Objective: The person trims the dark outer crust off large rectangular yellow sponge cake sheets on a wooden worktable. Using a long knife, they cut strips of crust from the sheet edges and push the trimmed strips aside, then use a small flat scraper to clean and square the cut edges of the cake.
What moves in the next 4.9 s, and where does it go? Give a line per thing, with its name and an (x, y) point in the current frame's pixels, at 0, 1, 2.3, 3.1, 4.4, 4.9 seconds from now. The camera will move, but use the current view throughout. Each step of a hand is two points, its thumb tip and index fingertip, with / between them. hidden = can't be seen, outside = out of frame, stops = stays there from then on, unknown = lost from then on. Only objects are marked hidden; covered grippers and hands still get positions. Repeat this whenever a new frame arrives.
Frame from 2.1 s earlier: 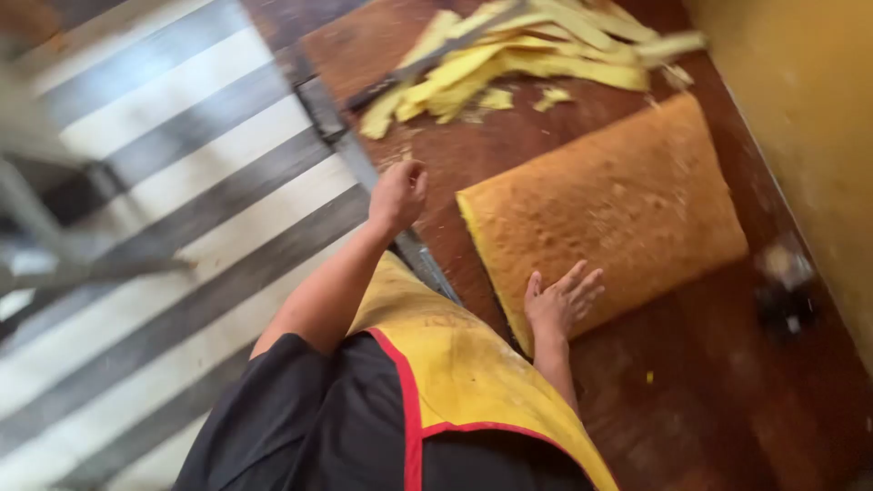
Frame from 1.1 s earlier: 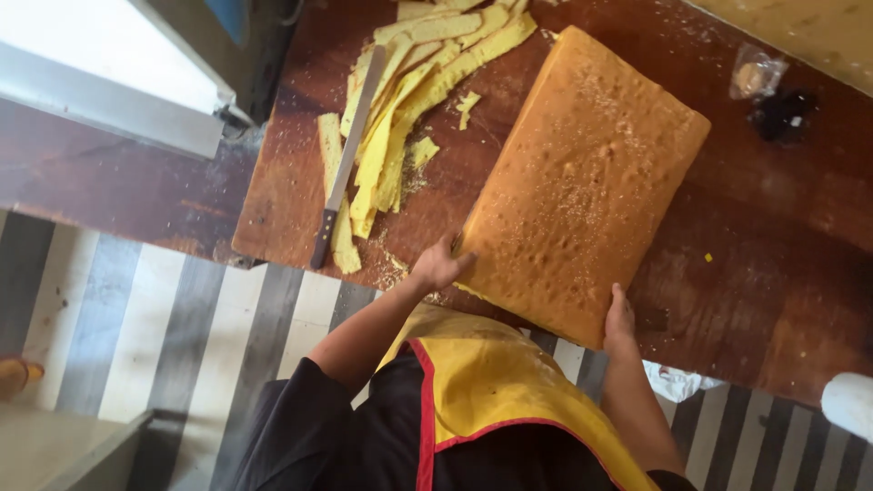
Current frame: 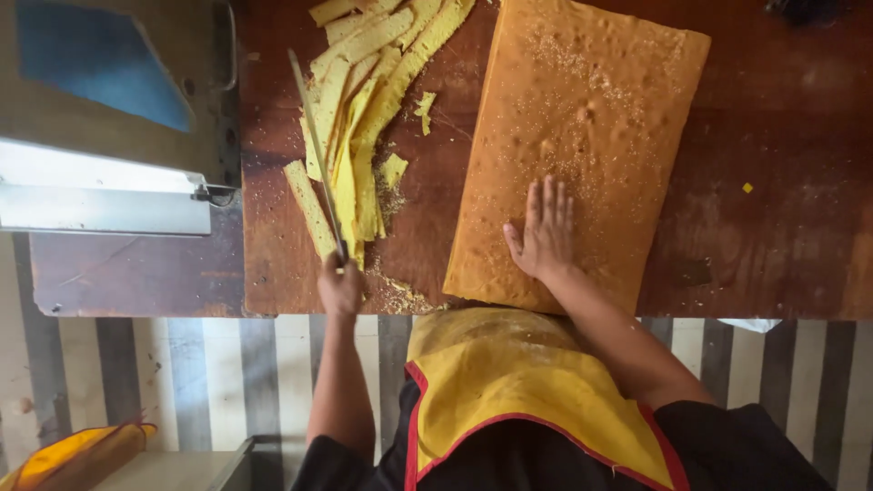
large rectangular sponge cake sheet: (576, 153) (582, 155) (582, 156) (581, 152) (561, 124) (565, 132)
long knife with dark handle: (318, 164) (494, 101) (500, 85) (499, 86) (497, 102) (495, 114)
left hand: (352, 260)/(351, 253) (489, 176)/(474, 150) (487, 153)/(478, 131) (484, 144)/(475, 125) (483, 164)/(471, 153) (478, 172)/(467, 157)
right hand: (508, 219)/(542, 181) (509, 40)/(518, 7) (513, 50)/(523, 19) (511, 47)/(521, 17) (497, 122)/(508, 89) (487, 148)/(496, 113)

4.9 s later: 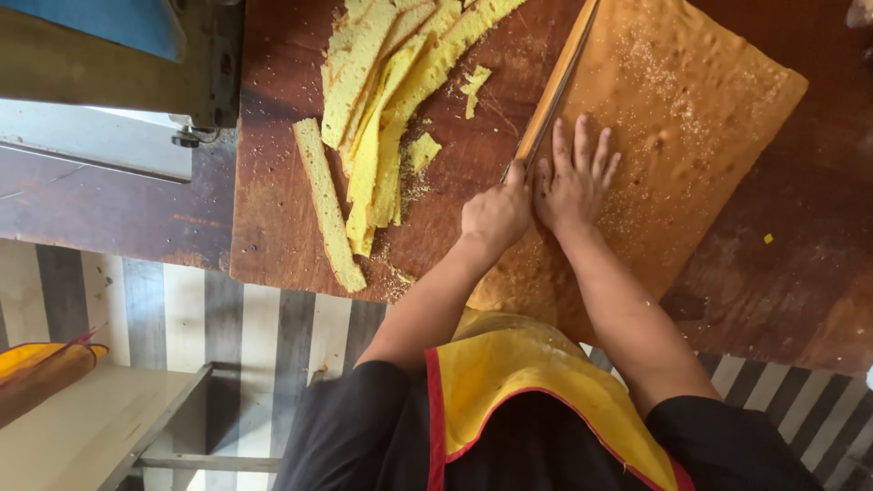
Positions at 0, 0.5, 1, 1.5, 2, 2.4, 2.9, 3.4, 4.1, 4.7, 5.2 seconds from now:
large rectangular sponge cake sheet: (636, 164) (632, 165) (630, 165) (627, 159) (631, 157) (631, 157) (639, 170) (633, 186) (634, 178) (623, 183) (620, 180)
long knife with dark handle: (552, 109) (547, 113) (542, 117) (539, 124) (531, 142) (531, 149) (520, 175) (511, 194) (493, 235) (471, 260) (466, 269)
left hand: (527, 186)/(515, 160) (513, 201)/(506, 167) (517, 196)/(510, 175) (518, 195)/(511, 181) (508, 214)/(502, 198) (511, 221)/(500, 205) (509, 243)/(487, 211) (500, 258)/(484, 227) (473, 299)/(469, 271) (454, 331)/(448, 298) (450, 343)/(439, 302)
right hand: (541, 157)/(561, 118) (547, 156)/(557, 119) (542, 155)/(557, 119) (542, 157)/(556, 118) (531, 156)/(559, 116) (532, 160)/(558, 116) (513, 256)/(517, 215) (495, 274)/(515, 221) (490, 270)/(510, 221) (493, 266)/(508, 219) (492, 263)/(511, 217)

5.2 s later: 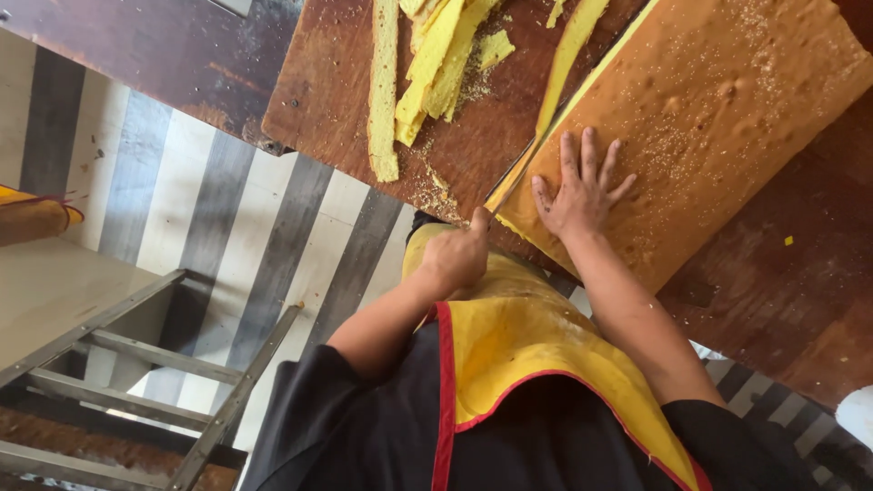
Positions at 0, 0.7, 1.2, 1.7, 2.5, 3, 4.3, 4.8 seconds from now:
large rectangular sponge cake sheet: (682, 123) (669, 119) (669, 119) (669, 119) (671, 121) (681, 125) (644, 140) (684, 115)
long knife with dark handle: (510, 175) (490, 204) (478, 211) (483, 197) (539, 130) (599, 69) (554, 78) (592, 62)
long strip of cake crust: (563, 65) (566, 55) (561, 52) (565, 37) (572, 21) stops
left hand: (475, 247)/(472, 206) (476, 237)/(471, 207) (462, 242)/(459, 234) (461, 219)/(459, 212) (500, 162)/(496, 146) (553, 125)/(554, 108) (531, 119)/(528, 119) (577, 86)/(577, 67)
right hand: (536, 176)/(568, 133) (493, 176)/(476, 180) (485, 186)/(497, 187) (494, 177)/(496, 173) (680, 263)/(668, 259) (668, 286)/(646, 283) (644, 286)/(623, 277) (660, 281)/(640, 279)

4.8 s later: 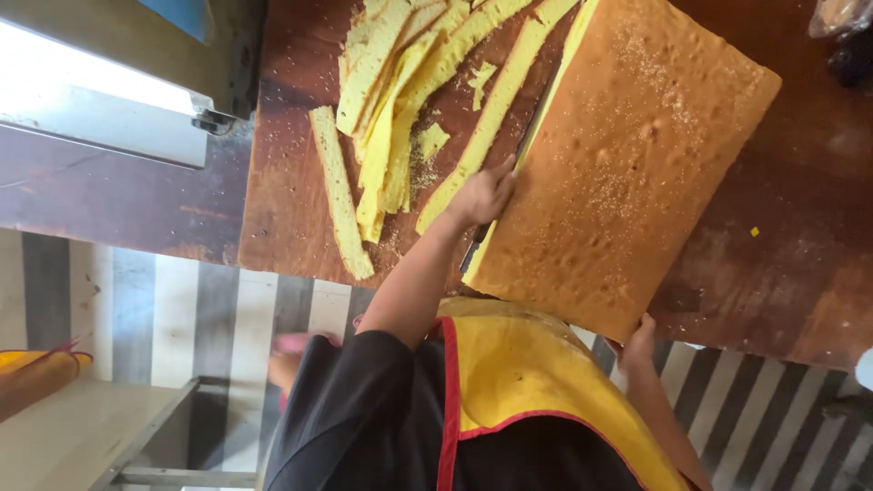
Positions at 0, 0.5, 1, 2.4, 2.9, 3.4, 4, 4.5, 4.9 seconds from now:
large rectangular sponge cake sheet: (621, 161) (621, 165) (620, 168) (616, 197) (628, 185) (638, 175) (660, 163) (642, 180) (645, 169)
long knife with dark handle: (521, 147) (538, 123) (549, 107) (535, 128) hidden hidden (480, 142) (459, 112) (477, 112)
left hand: (513, 173)/(509, 151) (527, 168)/(525, 152) (538, 154)/(534, 131) (486, 210)/(492, 204) unknown
right hand: (646, 310)/(627, 308) (647, 312)/(627, 307) (645, 311)/(626, 311) (590, 308)/(577, 306) (513, 287)/(498, 281) (735, 264)/(725, 259) (730, 241)/(718, 236) (694, 291)/(687, 291) (540, 171)/(569, 133)

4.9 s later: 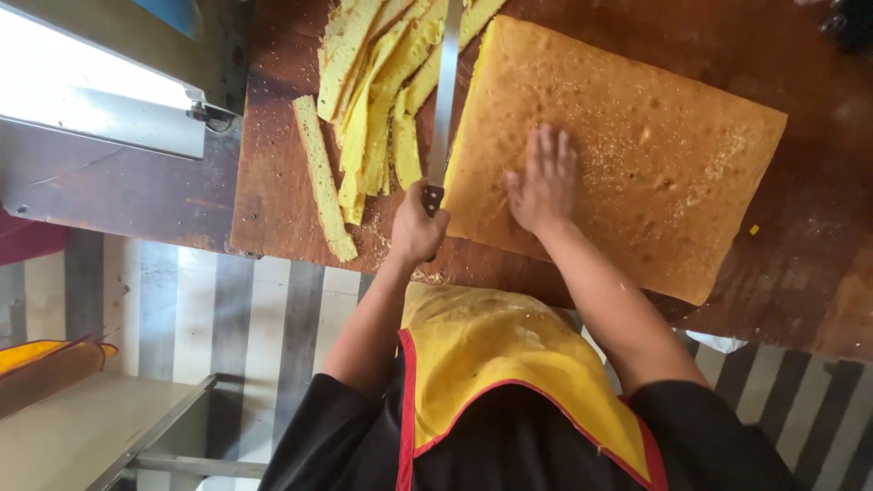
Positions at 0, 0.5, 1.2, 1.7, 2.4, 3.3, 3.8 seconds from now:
large rectangular sponge cake sheet: (611, 157) (598, 148) (611, 149) (614, 150) (596, 168) (595, 160) (578, 155)
long knife with dark handle: (443, 109) (468, 111) (472, 91) (471, 95) (460, 133) (451, 159) (439, 191)
shorter strip of yellow cake edge: hidden (473, 103) (473, 103) (473, 103) (473, 103) (473, 103) (462, 133)
left hand: (441, 209)/(425, 179) (450, 212)/(449, 175) (454, 186)/(452, 159) (456, 181)/(449, 155) (445, 204)/(446, 177) (437, 214)/(436, 194) (432, 236)/(429, 217)
right hand: (511, 165)/(540, 127) (495, 59)/(508, 18) (483, 74)/(508, 20) (488, 66)/(503, 29) (454, 219)/(476, 159) (453, 229)/(470, 159) (452, 227)/(471, 160)

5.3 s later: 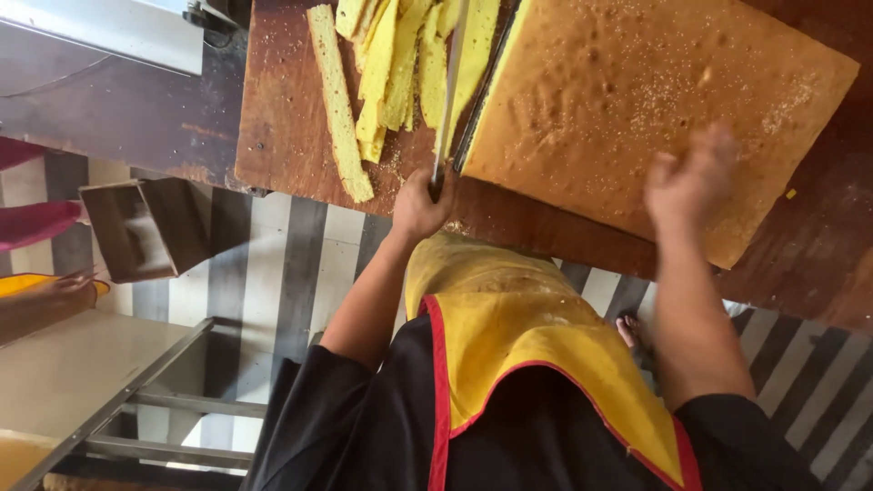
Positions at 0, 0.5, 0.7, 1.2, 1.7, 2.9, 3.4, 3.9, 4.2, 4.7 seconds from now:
large rectangular sponge cake sheet: (657, 102) (649, 118) (673, 130) (701, 74) (683, 77) (666, 70) (665, 65) (662, 67) (662, 65) (670, 48)
long knife with dark handle: (452, 89) (462, 74) (471, 35) (536, 35) (531, 60) outside outside outside stops
left hand: (448, 182)/(431, 188) (473, 197)/(469, 197) (497, 142)/(496, 135) (533, 154)/(535, 144) (494, 180)/(503, 174) (558, 74)/(555, 31) (554, 87)/(558, 40) (550, 67)/(559, 19) (544, 73)/(554, 21) (551, 49)/(556, 14)
right hand: (702, 139)/(724, 128) (759, 224)/(736, 230) (743, 262)/(714, 265) (561, 264)/(546, 243) (719, 177)/(696, 182) outside outside outside outside outside

